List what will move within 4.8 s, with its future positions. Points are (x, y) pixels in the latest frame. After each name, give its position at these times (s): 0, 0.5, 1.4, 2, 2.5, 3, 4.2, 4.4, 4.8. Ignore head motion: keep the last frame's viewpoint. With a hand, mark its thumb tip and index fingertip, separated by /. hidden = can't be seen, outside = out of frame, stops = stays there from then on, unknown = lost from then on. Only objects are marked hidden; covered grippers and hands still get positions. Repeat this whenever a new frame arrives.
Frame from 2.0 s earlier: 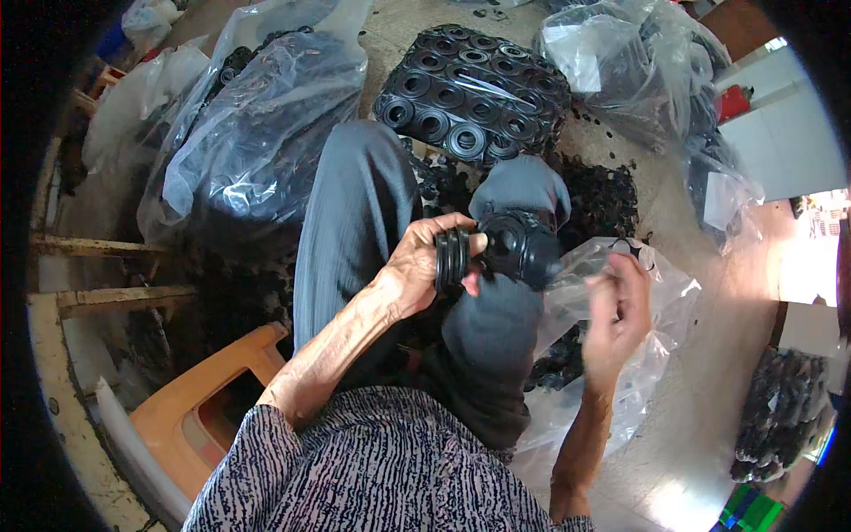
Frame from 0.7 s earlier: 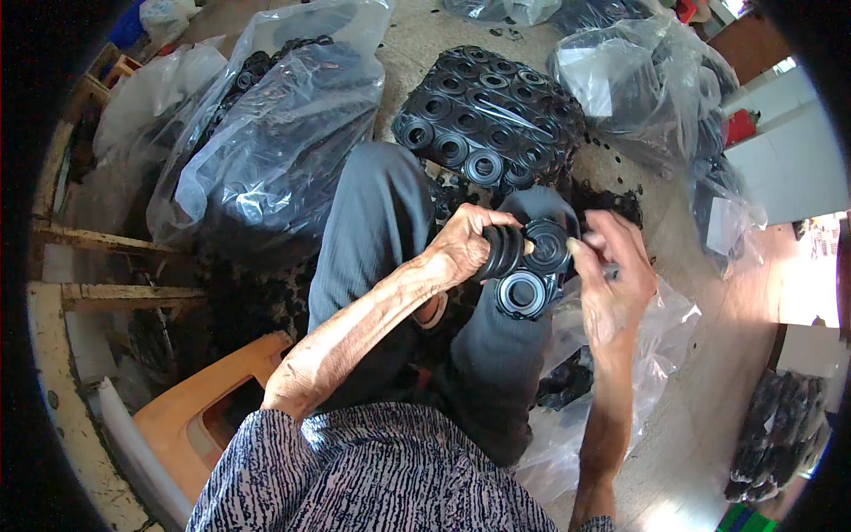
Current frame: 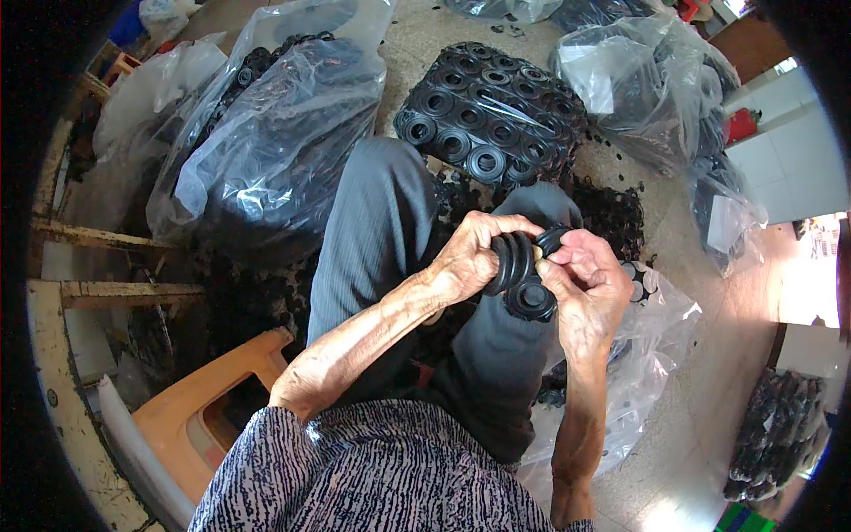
stack of black rubber rings: (511, 262) (513, 267) (509, 273) (534, 303) (517, 301) (534, 317) (547, 309) (520, 327) (467, 276)
black molded rubber piece with two rings: (537, 277) (543, 277) (541, 286) (543, 271) (535, 277) (548, 271) (563, 272) (539, 291) (519, 261)
left hand: (528, 251)/(542, 241) (510, 257)/(544, 247) (506, 272)/(531, 247) (510, 298)/(536, 255) (520, 291)/(518, 275) (515, 316)/(544, 271) (525, 312)/(556, 285) (512, 320)/(546, 303) (514, 257)/(521, 262)
right hand: (540, 265)/(565, 233) (549, 262)/(573, 235) (609, 287)/(620, 279) (563, 278)/(563, 269) (625, 267)/(621, 262) (602, 257)/(590, 250) (587, 262)/(586, 281) (613, 246)/(608, 265) (607, 246)/(614, 226)

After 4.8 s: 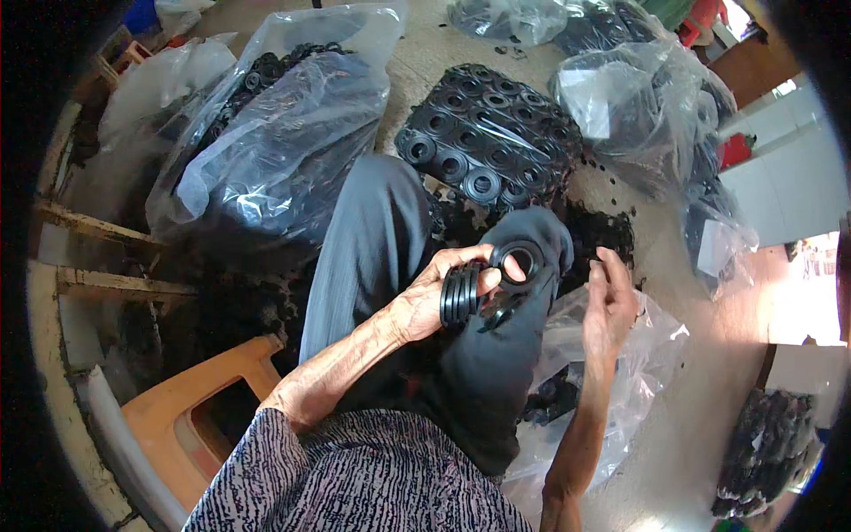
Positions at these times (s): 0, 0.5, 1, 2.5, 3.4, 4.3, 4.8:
stack of black rubber rings: (460, 294) (447, 257) (444, 186) (441, 296) (431, 276) (420, 287) (420, 245)
black molded rubber piece with two rings: (509, 282) (534, 296) (496, 300) (487, 309) (483, 269) hidden hidden
thin black rubber scrap strip: hidden hidden hidden hidden hidden (480, 245) (483, 349)
left hand: (505, 277)/(512, 283) (489, 242)/(500, 227) (449, 178)/(461, 169) (472, 291)/(481, 292) (451, 261)/(464, 244) (428, 261)/(448, 241) (426, 220)/(429, 212)
right hand: (595, 269)/(603, 250) (552, 253)/(542, 253) (514, 266)/(506, 275) (513, 312)/(510, 292) (511, 262)/(515, 244) (523, 242)/(513, 230) (584, 465)/(545, 459)

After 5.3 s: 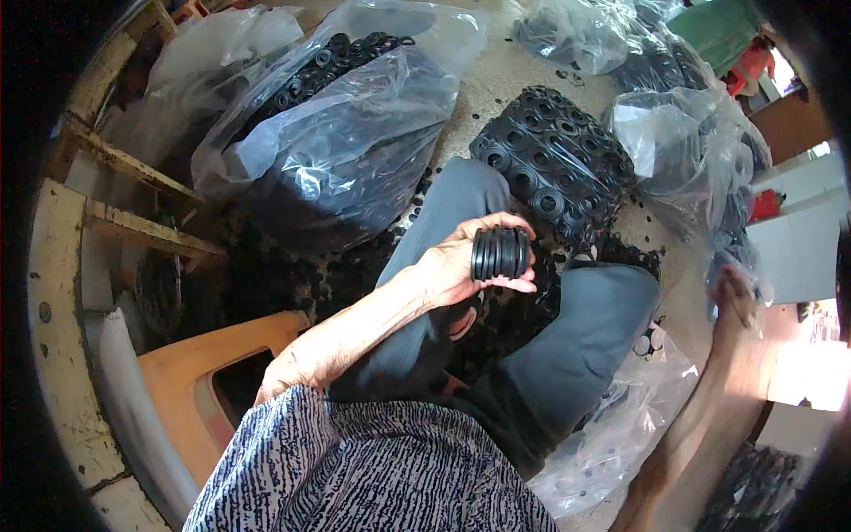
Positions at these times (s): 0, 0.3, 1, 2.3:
stack of black rubber rings: (500, 254) (522, 257) (523, 242) (546, 289)
left hand: (508, 233)/(529, 234) (537, 243)/(547, 239) (532, 225)/(564, 230) (544, 293)/(551, 267)
right hand: (734, 297)/(732, 277) (686, 267)/(684, 271) (648, 281)/(649, 295) (560, 287)/(570, 266)

